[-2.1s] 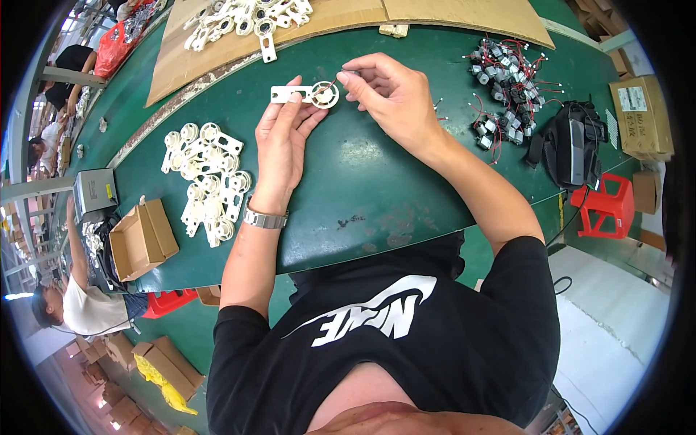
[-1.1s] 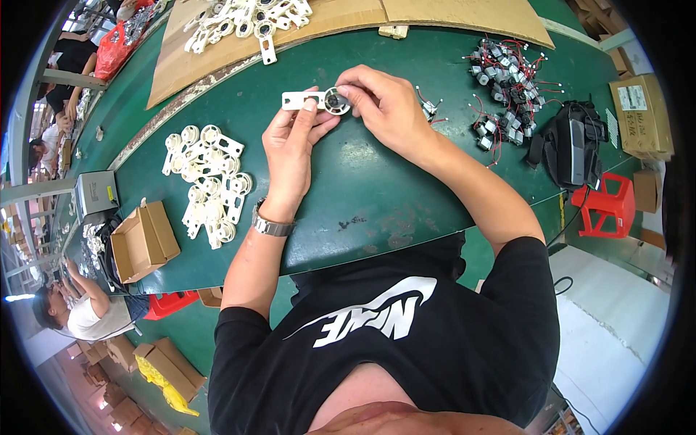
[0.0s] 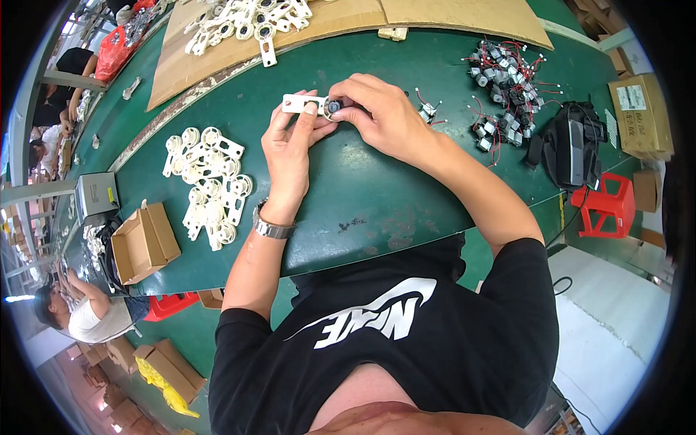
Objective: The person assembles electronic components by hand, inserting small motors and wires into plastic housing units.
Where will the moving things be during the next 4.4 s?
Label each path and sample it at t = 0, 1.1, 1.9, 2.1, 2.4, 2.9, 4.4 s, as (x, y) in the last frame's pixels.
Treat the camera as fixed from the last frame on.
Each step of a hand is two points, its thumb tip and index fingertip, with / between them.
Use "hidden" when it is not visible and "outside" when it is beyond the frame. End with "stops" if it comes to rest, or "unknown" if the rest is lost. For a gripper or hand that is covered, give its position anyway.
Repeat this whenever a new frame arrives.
white plastic housing: (316, 105) (315, 101) (320, 105) (322, 106) (316, 105) (335, 89) hidden
small motor with wires: (334, 107) (332, 98) (339, 107) (343, 107) (336, 104) (353, 88) hidden
white plastic housing: (222, 142) (222, 142) (222, 142) (222, 142) (222, 142) (222, 142) (311, 107)
left hand: (310, 107)/(311, 93) (305, 104)/(311, 91) (314, 107)/(320, 95) (315, 110)/(321, 95) (312, 109)/(316, 92) (292, 104)/(271, 93) (311, 105)/(311, 96)
right hand: (340, 112)/(336, 98) (334, 107)/(336, 82) (333, 110)/(327, 105) (338, 111)/(331, 101) (333, 106)/(321, 102) (343, 89)/(340, 88) (436, 106)/(447, 94)

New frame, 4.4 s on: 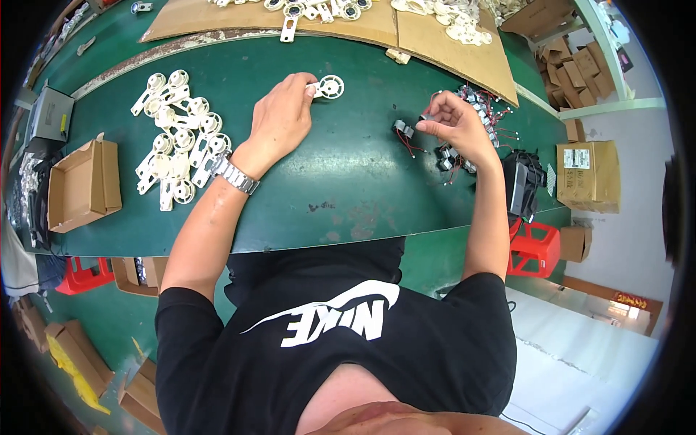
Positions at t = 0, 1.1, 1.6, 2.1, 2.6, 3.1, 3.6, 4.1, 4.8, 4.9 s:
white plastic housing: (320, 88) (325, 92) (329, 103) (326, 104) (328, 105) (327, 105) (328, 104) (333, 108) stops
small motor with wires: (428, 117) (359, 104) (342, 106) (342, 106) (342, 107) (343, 108) (347, 105) stops
left hand: (311, 89)/(311, 82) (314, 104)/(322, 87) (322, 116)/(329, 97) (321, 117)/(324, 99) (320, 117)/(325, 99) (318, 117)/(325, 100) (319, 116)/(329, 97) stops
right hand: (417, 123)/(428, 116) (355, 110)/(353, 105) (341, 112)/(343, 96) (346, 112)/(344, 99) (347, 114)/(344, 103) (344, 117)/(342, 102) (341, 114)/(342, 96) (345, 112)/(335, 102) (341, 118)/(336, 105) (340, 118)/(339, 105)

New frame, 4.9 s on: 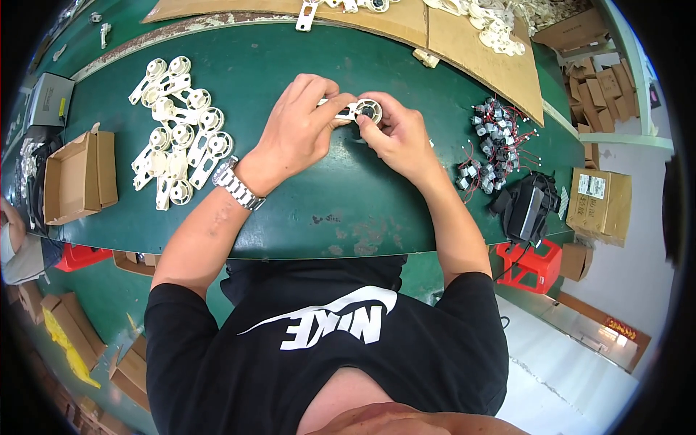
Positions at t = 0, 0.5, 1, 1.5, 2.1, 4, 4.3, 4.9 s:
white plastic housing: (353, 111) (353, 110) (357, 112) (370, 84) hidden hidden hidden hidden
small motor with wires: (368, 111) (367, 110) (371, 110) (389, 77) hidden hidden hidden hidden
white plastic housing: hidden hidden hidden hidden hidden (306, 78) (312, 83) (321, 91)
small motor with wires: hidden hidden hidden hidden hidden (436, 86) (404, 95) (376, 107)
left hand: (333, 116)/(351, 99) (330, 119)/(354, 99) (334, 120)/(358, 100) (218, 82)/(192, 89) (222, 85)/(201, 92) (308, 68)/(324, 71) (307, 69)/(327, 70) (320, 80)/(334, 73)
right hand: (356, 121)/(357, 106) (358, 119)/(353, 100) (364, 108)/(354, 100) (382, 66)/(380, 72) outside (421, 86)/(426, 85) (390, 96)/(388, 73) (361, 111)/(370, 100)

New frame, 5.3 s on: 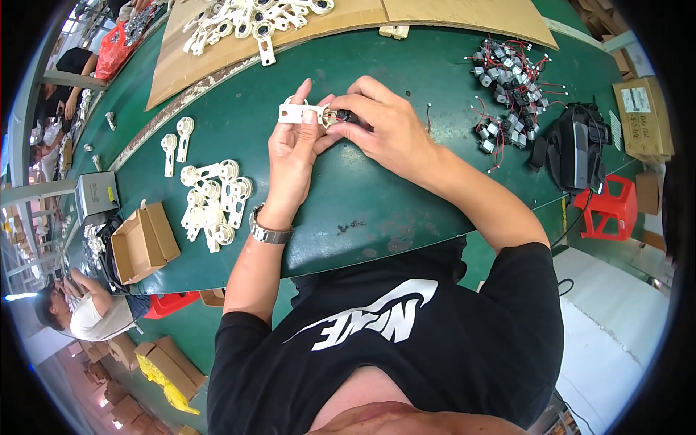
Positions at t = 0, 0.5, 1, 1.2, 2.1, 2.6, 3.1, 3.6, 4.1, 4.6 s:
white plastic housing: (309, 114) (310, 116) (312, 117) (312, 116) (312, 116) (317, 116) (330, 108) (333, 113) (336, 113) (330, 112)
small motor with wires: (344, 115) (339, 122) (341, 113) (340, 114) (338, 111) (338, 110) (348, 101) (352, 109) (355, 108) (349, 109)
left hand: (311, 110)/(309, 86) (312, 113)/(314, 90) (318, 115)/(327, 95) (320, 116)/(326, 97) (320, 116)/(325, 97) (317, 120)/(307, 89) (304, 117)/(301, 106) (307, 117)/(304, 108) (310, 117)/(308, 111) (298, 112)/(300, 108)
right hand: (337, 129)/(332, 106) (340, 132)/(331, 113) (346, 121)/(340, 105) (343, 124)/(337, 105) (350, 118)/(342, 105) (334, 126)/(331, 99) (343, 116)/(338, 94) (342, 117)/(328, 106) (343, 107)/(334, 108) (342, 117)/(330, 111)

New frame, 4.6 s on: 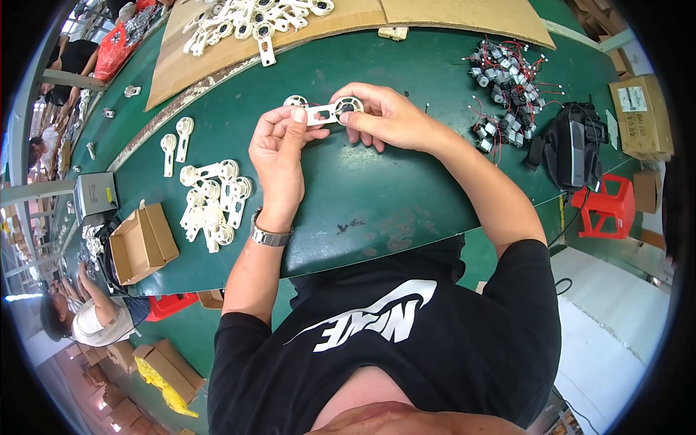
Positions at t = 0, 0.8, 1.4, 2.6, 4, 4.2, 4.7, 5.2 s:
white plastic housing: (329, 112) (354, 79) hidden hidden hidden hidden hidden hidden
small motor with wires: (348, 109) (374, 74) hidden hidden hidden hidden hidden hidden
white plastic housing: (293, 105) (293, 105) (272, 104) (321, 114) (326, 117) (328, 118) (316, 116) (330, 124)
small motor with wires: (419, 129) (419, 129) (419, 129) (349, 106) (364, 97) (358, 102) hidden hidden
left hand: (298, 112)/(300, 108) (310, 125)/(272, 113) (282, 112)/(274, 102) (323, 125)/(321, 107) (329, 132)/(329, 102) (330, 134)/(330, 104) (327, 129)/(324, 101) (342, 132)/(336, 108)
right hand: (341, 117)/(330, 111) (361, 68)/(358, 72) (410, 115)/(399, 97) (353, 109)/(342, 102) (350, 99)/(364, 95) (346, 102)/(356, 101) (351, 112)/(349, 103) (354, 113)/(363, 112)

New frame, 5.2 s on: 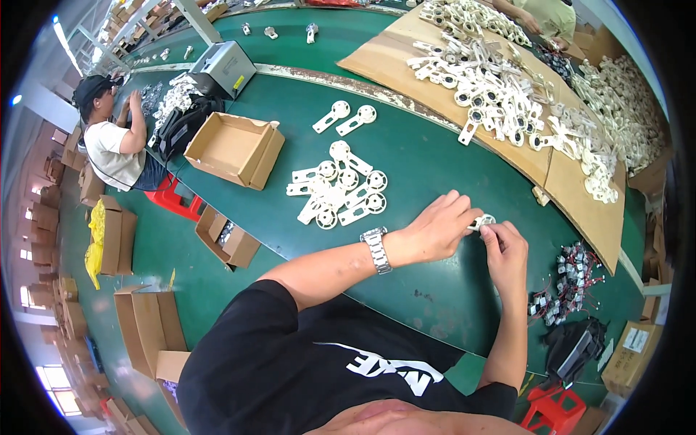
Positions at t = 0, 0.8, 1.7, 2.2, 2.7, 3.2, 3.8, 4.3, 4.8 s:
right hand: (484, 227)/(488, 230) (483, 235)/(487, 225) (483, 226)/(488, 211) (483, 225)/(478, 209) (478, 229)/(477, 216) (485, 217)/(475, 209) (477, 220)/(475, 211) (477, 223)/(473, 209) (481, 220)/(476, 213)

